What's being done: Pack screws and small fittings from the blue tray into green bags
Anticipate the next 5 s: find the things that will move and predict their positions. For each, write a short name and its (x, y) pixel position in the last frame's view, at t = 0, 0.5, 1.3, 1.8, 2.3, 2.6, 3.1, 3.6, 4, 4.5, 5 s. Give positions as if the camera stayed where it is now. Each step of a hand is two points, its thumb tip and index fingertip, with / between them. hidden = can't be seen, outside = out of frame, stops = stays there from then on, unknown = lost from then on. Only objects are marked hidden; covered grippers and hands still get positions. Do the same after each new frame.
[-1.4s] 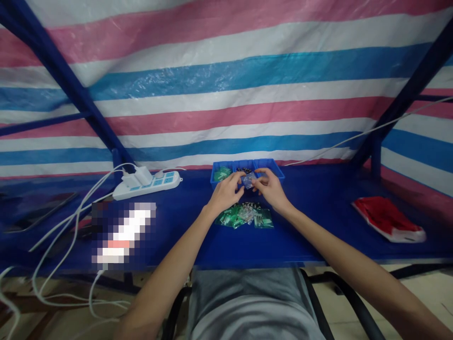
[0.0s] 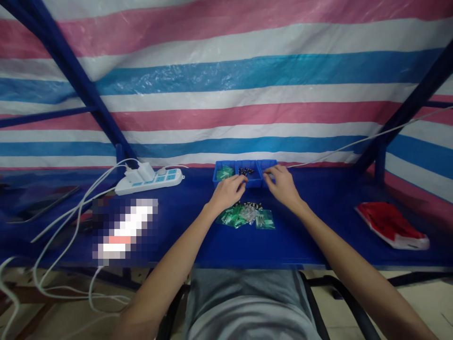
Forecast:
small green plastic bag: hidden hidden (230, 199) (232, 192) (238, 193) (243, 189) stops
left hand: (245, 185)/(248, 183) (233, 200)/(233, 195) (230, 199)/(229, 198) (229, 193)/(235, 187) (234, 191)/(239, 187) (238, 191)/(239, 189) (239, 192)/(237, 184) (239, 195)/(238, 191) (237, 194)/(239, 192) (241, 196)/(240, 186) (237, 195)/(240, 187)
right hand: (265, 176)/(263, 176) (244, 203)/(242, 201) (242, 204)/(240, 203) (246, 197)/(245, 198) (246, 192)/(243, 191) (248, 189)/(246, 191) (245, 190)/(248, 192) (246, 191)/(249, 195) (245, 191)/(245, 193) (246, 189)/(248, 193) (246, 186)/(246, 182)

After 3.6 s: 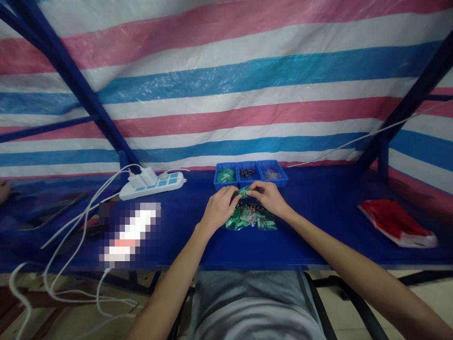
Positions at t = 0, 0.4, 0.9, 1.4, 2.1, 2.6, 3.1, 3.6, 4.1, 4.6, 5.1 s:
left hand: (240, 196)/(239, 193) (238, 195)/(240, 193) (242, 197)/(240, 187) (237, 196)/(240, 188) (244, 200)/(241, 181) (243, 199)/(245, 186) (243, 200)/(245, 189) (238, 191)/(231, 191) (247, 204)/(237, 199) (237, 197)/(240, 192) (233, 193)/(235, 192)
right hand: (247, 192)/(250, 196) (245, 193)/(246, 194) (247, 191)/(249, 194) (247, 188)/(247, 184) (247, 188)/(252, 193) (248, 188)/(248, 192) (250, 190)/(245, 185) (245, 191)/(250, 199) (245, 193)/(250, 199) (245, 192)/(243, 194) (247, 197)/(237, 197)

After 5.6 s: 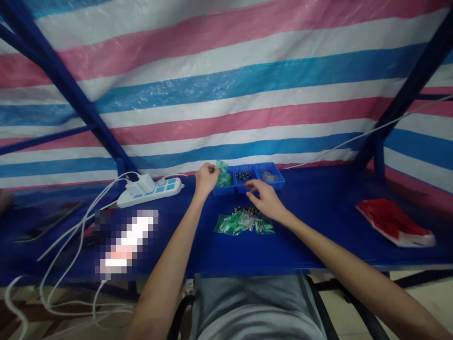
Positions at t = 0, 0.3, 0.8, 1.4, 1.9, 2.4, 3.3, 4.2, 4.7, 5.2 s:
left hand: (219, 171)/(217, 171) (221, 177)/(222, 173) (228, 178)/(226, 175) (240, 206)/(240, 205) (243, 206)/(242, 205) (248, 195)/(244, 196) (245, 194)/(246, 193) stops
right hand: (248, 194)/(244, 188) (245, 200)/(242, 199) (245, 203)/(243, 204) (251, 199)/(247, 201) (257, 200)/(247, 205) (245, 199)/(245, 197) (247, 197)/(248, 193) (247, 193)/(245, 195) (247, 192)/(246, 197) (250, 190)/(250, 200)

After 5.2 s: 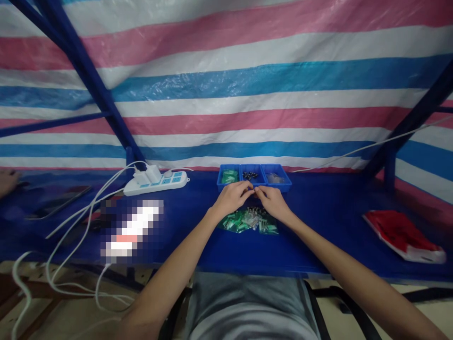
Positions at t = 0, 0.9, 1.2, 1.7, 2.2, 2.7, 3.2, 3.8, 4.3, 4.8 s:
right hand: (256, 189)/(255, 199) (252, 192)/(252, 195) (250, 193)/(252, 198) (250, 192)/(252, 198) (250, 196)/(252, 202) (253, 193)/(255, 201) (256, 189)/(255, 199) stops

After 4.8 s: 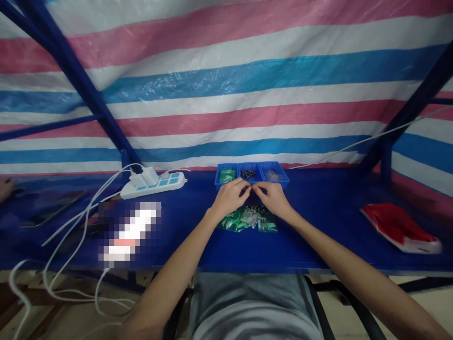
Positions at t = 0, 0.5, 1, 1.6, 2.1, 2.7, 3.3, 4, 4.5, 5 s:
small black screw: (252, 186) (252, 187) (251, 187) (253, 185) (246, 177) hidden hidden hidden hidden hidden
left hand: (250, 189)/(251, 189) (251, 186)/(254, 184) (251, 187)/(254, 184) (252, 186)/(255, 185) (243, 183)/(248, 181) (240, 189)/(245, 186) (237, 201)/(244, 200) (250, 194)/(250, 191) stops
right hand: (255, 187)/(251, 193) (253, 190)/(251, 192) (254, 189)/(250, 191) (254, 185)/(251, 190) (258, 186)/(256, 184) (257, 184)/(255, 184) (251, 201)/(247, 202) (251, 197)/(249, 197) (251, 194)/(250, 197) (252, 192)/(249, 195)

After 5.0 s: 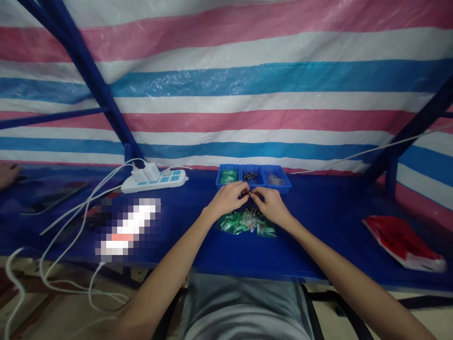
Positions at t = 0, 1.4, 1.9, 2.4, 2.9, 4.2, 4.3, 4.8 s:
left hand: (247, 195)/(248, 194) (251, 193)/(253, 190) (249, 190)/(253, 192) (249, 192)/(252, 197) (250, 193)/(253, 188) stops

